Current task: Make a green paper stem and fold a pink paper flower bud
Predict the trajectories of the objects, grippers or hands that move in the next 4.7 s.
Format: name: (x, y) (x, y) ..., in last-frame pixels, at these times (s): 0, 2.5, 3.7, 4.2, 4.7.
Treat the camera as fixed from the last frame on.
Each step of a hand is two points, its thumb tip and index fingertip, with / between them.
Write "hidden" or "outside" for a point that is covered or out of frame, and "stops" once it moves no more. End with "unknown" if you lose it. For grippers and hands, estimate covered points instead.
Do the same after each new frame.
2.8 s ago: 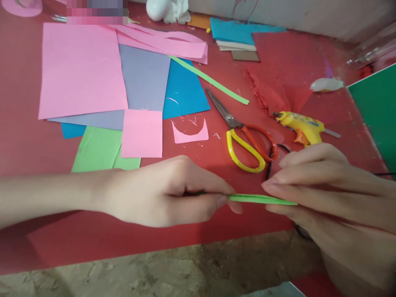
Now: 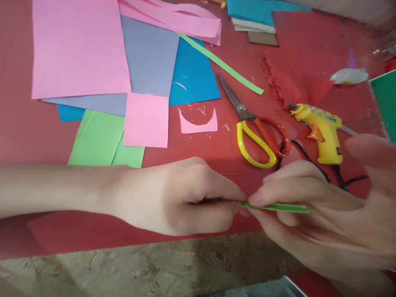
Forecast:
folded green paper stem: (269, 207) (261, 211) (258, 210) (252, 202) (255, 202)
left hand: (230, 208)/(220, 241) (233, 207)/(237, 236) (229, 203)/(237, 232) (246, 186)/(244, 213) (245, 197)/(239, 211)

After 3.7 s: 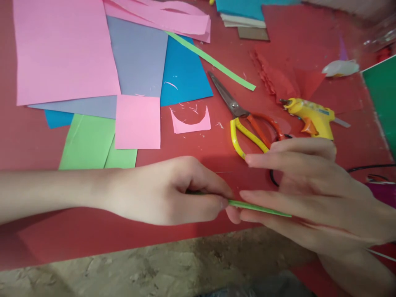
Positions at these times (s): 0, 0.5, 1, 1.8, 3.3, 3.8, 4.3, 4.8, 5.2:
folded green paper stem: (251, 207) (244, 200) (247, 200) (216, 188) (206, 183) (207, 162) (216, 165) (252, 140) (250, 144)
left hand: (222, 202)/(232, 231) (238, 184)/(236, 211) (237, 196)/(232, 209) (228, 196)/(226, 214) (223, 194)/(231, 193) (234, 192)/(232, 188) (228, 191)/(225, 195) (230, 185)/(222, 193) (226, 166)/(225, 172)

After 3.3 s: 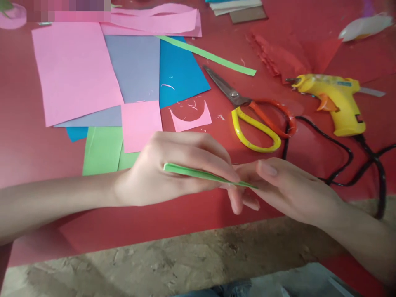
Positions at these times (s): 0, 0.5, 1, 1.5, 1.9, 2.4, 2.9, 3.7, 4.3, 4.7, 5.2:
folded green paper stem: (207, 176) (209, 156) (218, 158) (251, 128) (249, 133) (234, 129) (236, 126) (250, 98) (255, 88) (256, 89) (263, 84)
left hand: (225, 185)/(233, 183) (237, 182)/(234, 179) (232, 182)/(229, 186) (234, 176)/(225, 184) (227, 157)/(227, 164) (221, 158)/(224, 160) (221, 156)/(226, 156) (227, 165)/(231, 165) (221, 153)/(226, 151) (209, 132)/(211, 121) (212, 120)/(208, 127)
right hand: (251, 165)/(233, 216) (234, 173)/(229, 201) (236, 181)/(233, 193) (250, 163)/(241, 177) (255, 156)/(229, 167) (235, 147)/(243, 184) (237, 140)/(229, 169) (241, 121)/(220, 120) (246, 105)/(228, 110) (248, 106)/(227, 115) (252, 109)/(229, 115)

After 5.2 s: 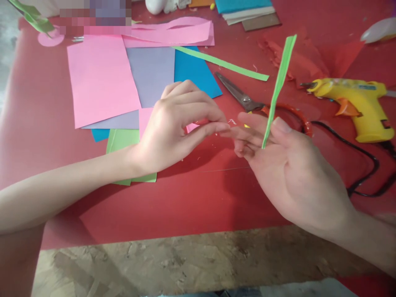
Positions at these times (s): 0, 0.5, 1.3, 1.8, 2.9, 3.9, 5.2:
folded green paper stem: (278, 91) (290, 82) (269, 91) (280, 83) (225, 127) (227, 143) (246, 141)
left hand: (226, 124)/(221, 131) (227, 135)/(213, 130) (222, 129)/(224, 136) (219, 118)/(212, 127) (219, 141)/(226, 127) (234, 156)/(242, 149) (242, 148)/(226, 169)
right hand: (265, 114)/(243, 119) (278, 102)/(255, 109) (263, 109)/(239, 119) (274, 104)/(254, 111) (246, 135)/(269, 167) (254, 116)/(284, 154) (249, 122)/(275, 148)

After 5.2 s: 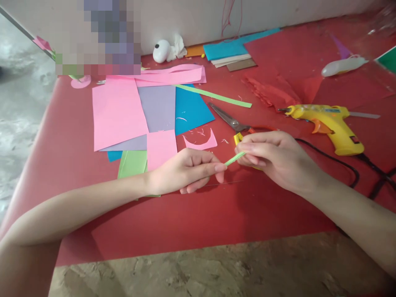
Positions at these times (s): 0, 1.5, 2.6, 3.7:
yellow hot glue gun: (328, 119) (328, 119) (328, 119) (374, 85)
folded green paper stem: (234, 159) (222, 156) (235, 171) (230, 168)
left hand: (230, 165)/(220, 183) (220, 157)/(224, 156) (218, 173)/(219, 171) (216, 170)/(215, 171)
right hand: (235, 144)/(259, 164) (228, 158)/(215, 164) (286, 142)/(260, 133) (349, 114)/(389, 82)

